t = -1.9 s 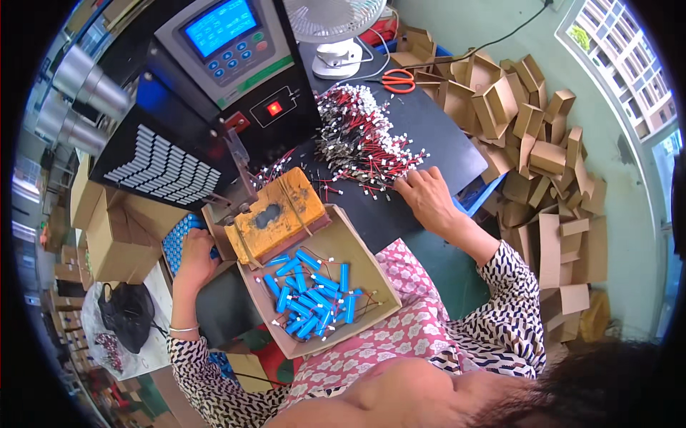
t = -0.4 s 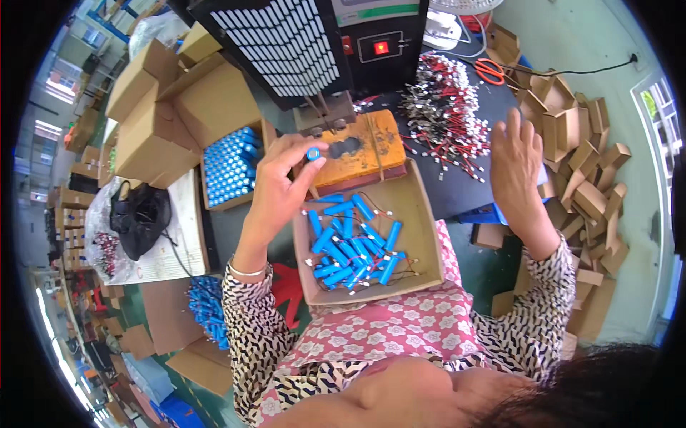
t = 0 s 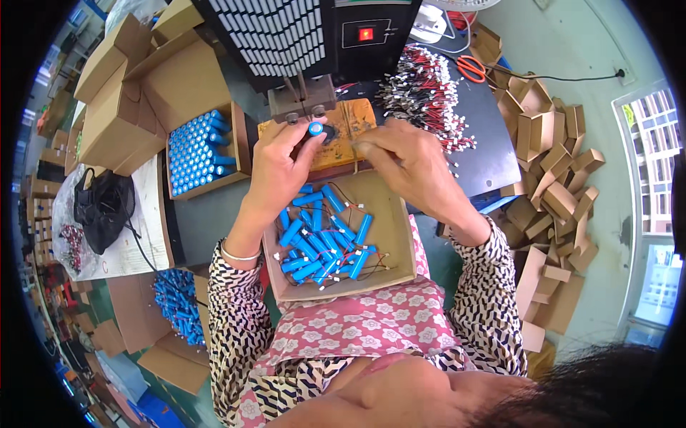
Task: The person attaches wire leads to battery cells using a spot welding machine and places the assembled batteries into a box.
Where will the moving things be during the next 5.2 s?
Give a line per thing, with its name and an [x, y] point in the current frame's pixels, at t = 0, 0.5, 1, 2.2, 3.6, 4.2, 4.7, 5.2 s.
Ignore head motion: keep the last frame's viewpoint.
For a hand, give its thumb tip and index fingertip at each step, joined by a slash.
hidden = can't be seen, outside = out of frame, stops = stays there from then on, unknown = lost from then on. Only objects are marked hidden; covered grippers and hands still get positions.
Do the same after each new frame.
blue battery cell: hidden hidden hidden hidden hidden [238, 130] [295, 140] [310, 128]
blue battery cell: hidden hidden hidden hidden hidden [250, 126] [283, 152] [299, 139]
red and black wire lead: [352, 141] [322, 125] [335, 129] [331, 123] hidden hidden hidden hidden
red and black wire lead: hidden hidden hidden hidden hidden hidden [397, 144] [319, 124]
left hand: [317, 137]/[320, 123] [314, 137]/[317, 117] [312, 131]/[311, 123] [322, 130]/[321, 120] [218, 169]/[219, 163] [265, 134]/[263, 127] [305, 143]/[306, 132] [311, 136]/[315, 116]
right hand: [376, 146]/[371, 140] [327, 128]/[337, 133] [354, 156]/[350, 138] [334, 127]/[331, 128] [444, 167]/[443, 159] [458, 153]/[454, 137] [414, 153]/[410, 146] [322, 124]/[332, 130]

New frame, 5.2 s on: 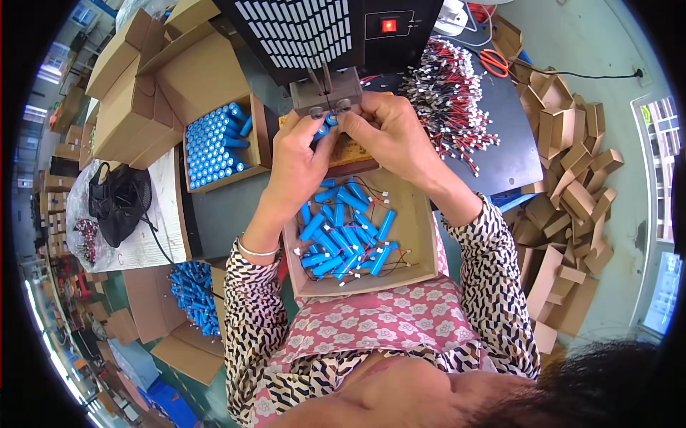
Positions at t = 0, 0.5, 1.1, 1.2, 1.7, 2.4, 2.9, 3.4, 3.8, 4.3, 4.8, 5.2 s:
blue battery cell: [320, 132] [323, 133] [320, 138] [328, 137] [325, 139] [300, 192] [324, 126] [334, 119] [340, 117] [340, 116] [327, 126] [345, 118]
red and black wire lead: [341, 117] [356, 123] [348, 123] [358, 118] [347, 115] hidden hidden hidden hidden hidden hidden hidden
red and black wire lead: hidden hidden hidden hidden hidden hidden [484, 139] [438, 155] [351, 115] [350, 115] [357, 119] [356, 117]
left hand: [333, 129]/[336, 109] [340, 129]/[336, 113] [340, 126]/[335, 110] [343, 128]/[341, 112] [337, 128]/[340, 107] [333, 193]/[329, 171] [337, 127]/[332, 110] [343, 129]/[344, 108] [341, 128]/[342, 111] [341, 126]/[342, 112] [338, 129]/[329, 121] [343, 128]/[347, 110]
right hand: [344, 117]/[354, 123] [377, 128]/[374, 116] [366, 137]/[358, 125] [370, 125]/[364, 115] [352, 115]/[356, 115] [476, 159]/[474, 153] [483, 169]/[478, 154] [450, 151]/[446, 145] [351, 118]/[353, 122] [359, 119]/[363, 115] [379, 141]/[369, 123] [359, 119]/[359, 117]

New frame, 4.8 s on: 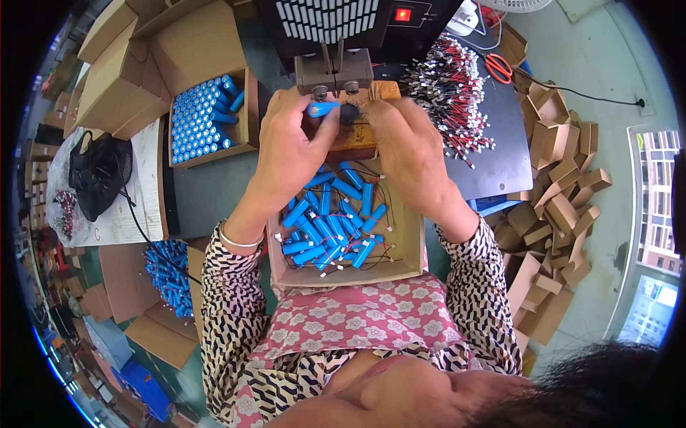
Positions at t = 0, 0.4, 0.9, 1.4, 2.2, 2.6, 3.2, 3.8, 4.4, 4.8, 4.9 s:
blue battery cell: [322, 109] [342, 102] [334, 102] hidden hidden hidden hidden hidden hidden hidden hidden
blue battery cell: hidden hidden hidden hidden [251, 97] [316, 98] [334, 100] [319, 108] [321, 102] [339, 102] [337, 101]
red and black wire lead: hidden hidden hidden hidden hidden [375, 113] [345, 97] [352, 121] [339, 123] [350, 102] [347, 99]
left hand: [333, 113]/[324, 104] [339, 113]/[345, 94] [336, 112]/[342, 91] [232, 99]/[234, 97] [256, 104]/[254, 88] [324, 100]/[315, 93] [334, 109]/[340, 93] [329, 113]/[321, 101] [334, 108]/[327, 101] [341, 110]/[344, 97] [338, 111]/[343, 97]
right hand: [376, 129]/[369, 110] [358, 104]/[358, 103] [349, 101]/[349, 100] [437, 193]/[436, 192] [492, 170]/[491, 163] [384, 126]/[378, 115] [348, 98]/[355, 104] [378, 152]/[368, 129] [354, 161]/[352, 152] [361, 104]/[367, 106] [353, 98]/[362, 103]

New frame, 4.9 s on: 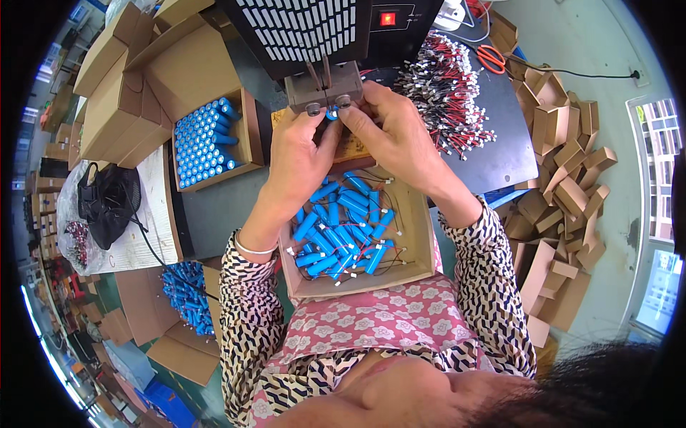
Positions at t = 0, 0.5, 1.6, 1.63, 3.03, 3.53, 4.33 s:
blue battery cell: hidden hidden [233, 122] [245, 120] [324, 115] [331, 115] [332, 120]
red and black wire lead: hidden hidden [437, 125] [440, 124] [349, 114] stops
left hand: [334, 124]/[337, 110] [336, 121]/[334, 111] [229, 136]/[225, 124] [241, 134]/[237, 122] [324, 126]/[321, 116] [330, 127]/[330, 111] [332, 126]/[330, 113]
right hand: [346, 111]/[356, 114] [344, 114]/[349, 111] [437, 148]/[432, 136] [437, 144]/[432, 133] [373, 141]/[353, 109] [356, 123]/[353, 121] [349, 121]/[353, 120]

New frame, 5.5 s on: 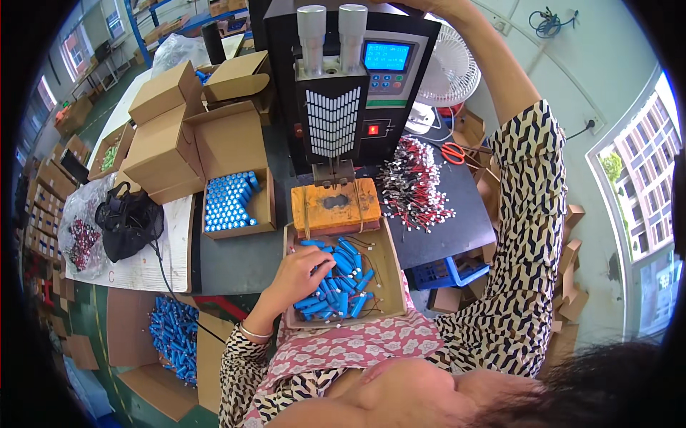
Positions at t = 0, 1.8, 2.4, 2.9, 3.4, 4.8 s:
blue battery cell: hidden hidden hidden hidden [238, 219] [321, 197]
left hand: [331, 266]/[330, 262] [300, 246]/[299, 242] [252, 181]/[257, 174] [244, 178]/[241, 176] [237, 221]/[239, 211] [326, 202]/[322, 191]

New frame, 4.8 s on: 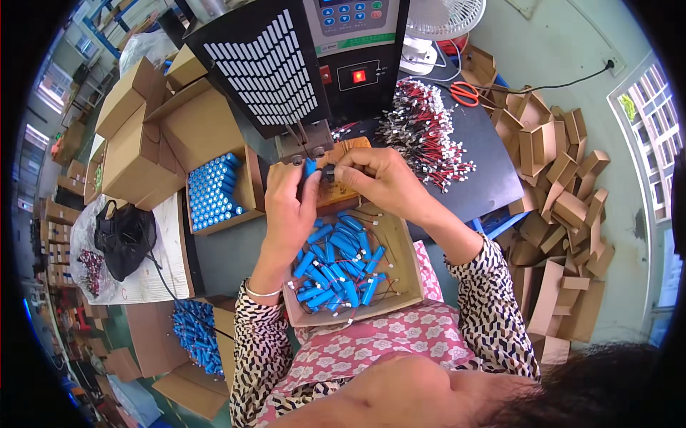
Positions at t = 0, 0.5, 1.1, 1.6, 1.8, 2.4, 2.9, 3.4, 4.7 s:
red and black wire lead: [338, 163] [332, 152] [323, 163] [333, 163] [340, 171] [332, 161] [324, 168] hidden hidden
left hand: [317, 175]/[309, 162] [314, 177]/[307, 167] [316, 174]/[313, 158] [317, 176]/[313, 161] [318, 180]/[311, 170] [325, 176]/[323, 159] [317, 175]/[319, 158] [245, 197]/[242, 193] [228, 218]/[230, 206]
right hand: [341, 172]/[343, 177] [332, 165]/[334, 171] [325, 163]/[333, 169] [344, 174]/[335, 159] [363, 190]/[350, 171] [334, 165]/[335, 165] [324, 164]/[327, 163] [363, 250]/[363, 239] [449, 178]/[449, 175]

